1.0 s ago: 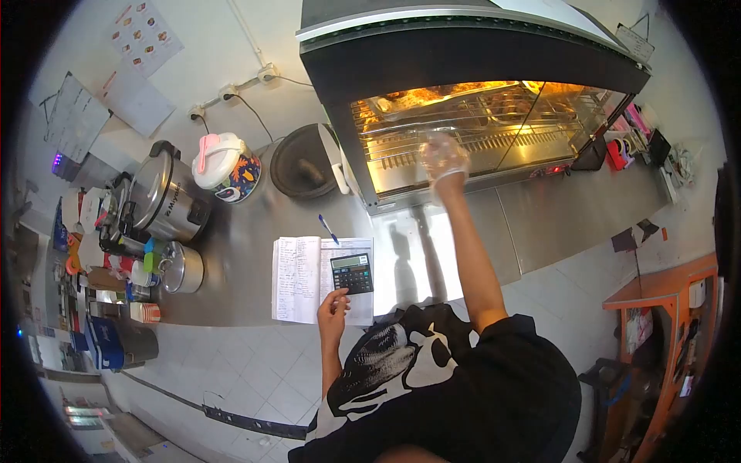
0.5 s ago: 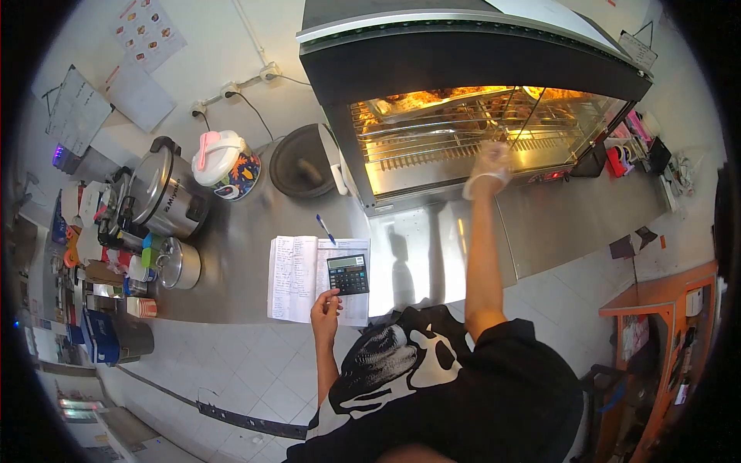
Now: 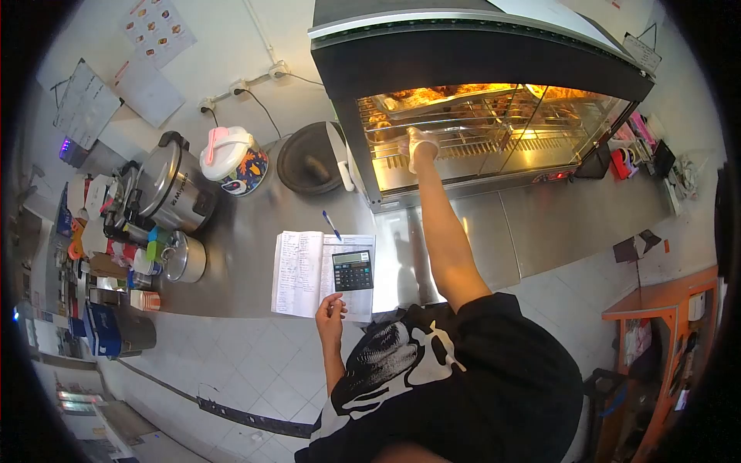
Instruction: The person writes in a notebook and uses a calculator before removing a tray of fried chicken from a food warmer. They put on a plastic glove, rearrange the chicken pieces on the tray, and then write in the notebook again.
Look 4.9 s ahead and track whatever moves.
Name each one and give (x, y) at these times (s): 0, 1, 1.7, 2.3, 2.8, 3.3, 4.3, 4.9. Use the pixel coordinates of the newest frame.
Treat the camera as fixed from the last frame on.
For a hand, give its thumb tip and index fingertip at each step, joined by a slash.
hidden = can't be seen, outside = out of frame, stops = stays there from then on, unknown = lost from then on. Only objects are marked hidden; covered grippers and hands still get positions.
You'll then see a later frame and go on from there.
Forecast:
metal tray of fried chicken: (433, 125) (438, 151) (439, 161) (423, 200) (429, 240) (457, 251) (451, 245) (451, 245)
tapered fried chicken piece: hidden hidden hidden (464, 158) (464, 158) (464, 158) (493, 254) (494, 256)
left hand: (340, 301)/(342, 295) (422, 201)/(422, 196) (451, 193)/(449, 187) (415, 268)/(414, 262) (386, 294)/(389, 284) (407, 262)/(406, 267) (373, 260)/(372, 253) (337, 298)/(337, 293)
right hand: (410, 126)/(412, 132) (475, 159)/(473, 161) (481, 159)/(481, 164) (468, 200)/(469, 199) (465, 273)/(466, 268) (464, 284)/(465, 280) (486, 268)/(493, 260) (451, 257)/(450, 234)

